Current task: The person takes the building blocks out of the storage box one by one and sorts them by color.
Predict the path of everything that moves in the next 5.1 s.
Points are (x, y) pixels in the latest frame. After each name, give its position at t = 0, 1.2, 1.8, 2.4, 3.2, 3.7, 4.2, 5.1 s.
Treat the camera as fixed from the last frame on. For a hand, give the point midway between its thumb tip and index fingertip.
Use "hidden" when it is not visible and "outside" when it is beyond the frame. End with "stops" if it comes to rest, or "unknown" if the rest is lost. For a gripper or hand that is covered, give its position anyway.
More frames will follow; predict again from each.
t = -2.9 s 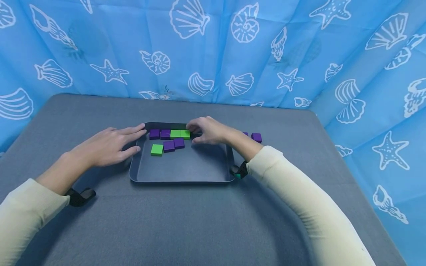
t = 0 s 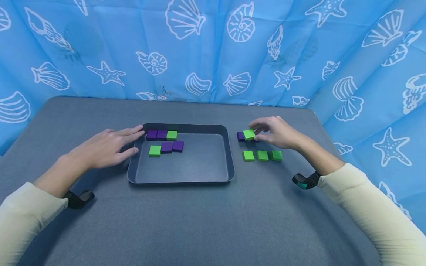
green square block: (249, 134) (290, 153) stops
purple square block: (178, 146) (178, 146) (178, 146) (178, 146) (178, 146) (178, 146) (177, 146) (194, 145)
right hand: (256, 133) (298, 153) (293, 152) (249, 131) (198, 142) (186, 146) (183, 146) (199, 143)

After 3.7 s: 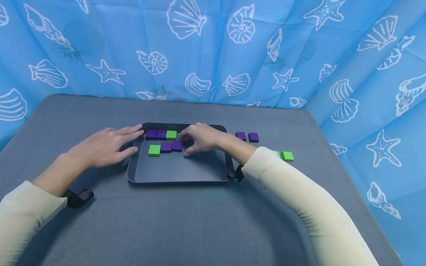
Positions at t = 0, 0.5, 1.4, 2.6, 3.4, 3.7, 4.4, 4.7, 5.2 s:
purple square block: (177, 146) (177, 146) (194, 145) (258, 133) (269, 139) stops
right hand: (186, 146) (182, 145) (199, 143) (264, 132) (274, 140) (274, 138) (263, 129) (245, 121) (208, 128)

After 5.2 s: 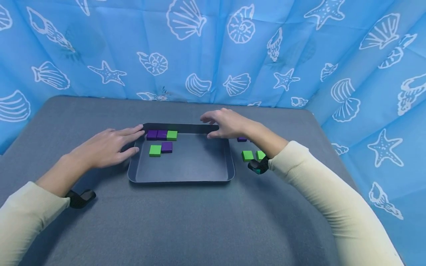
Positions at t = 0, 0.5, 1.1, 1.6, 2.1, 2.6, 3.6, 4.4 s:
purple square block: (167, 147) (167, 147) (167, 147) (166, 147) (170, 148) (189, 144) (258, 128) (282, 139)
right hand: (208, 128) (186, 141) (175, 146) (171, 146) (174, 145) (193, 143) (263, 128) (288, 137)

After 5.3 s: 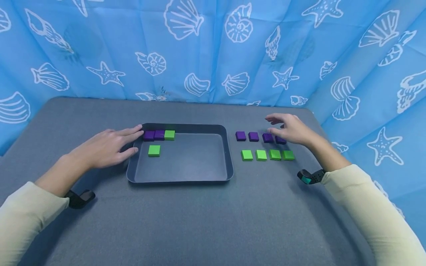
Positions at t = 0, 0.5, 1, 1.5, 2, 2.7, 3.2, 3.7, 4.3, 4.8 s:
green square block: (154, 151) (154, 151) (154, 151) (154, 151) (154, 151) (154, 150) (155, 151) (170, 147) (206, 136) (240, 140)
right hand: (270, 125) (220, 123) (181, 136) (160, 147) (160, 148) (158, 149) (158, 148) (172, 143) (211, 135) (245, 140)

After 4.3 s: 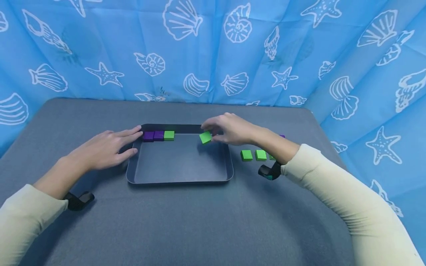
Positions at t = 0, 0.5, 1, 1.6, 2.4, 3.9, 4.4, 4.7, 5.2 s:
green square block: (206, 137) (239, 141) (269, 138) (294, 144) (301, 153) hidden (301, 153) stops
right hand: (210, 135) (244, 140) (274, 138) (299, 143) (306, 153) (224, 121) (206, 125) (198, 128) (185, 134)

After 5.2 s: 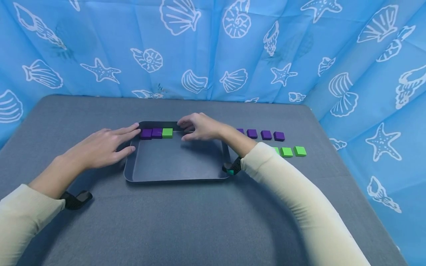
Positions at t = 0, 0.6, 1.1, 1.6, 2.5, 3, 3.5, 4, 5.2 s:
green square block: (167, 133) (164, 133) (164, 136) (164, 136) (194, 129) (237, 128) (276, 132) (302, 139) (314, 151)
right hand: (184, 132) (171, 136) (170, 135) (169, 135) (198, 128) (242, 127) (281, 131) (308, 139) (318, 149)

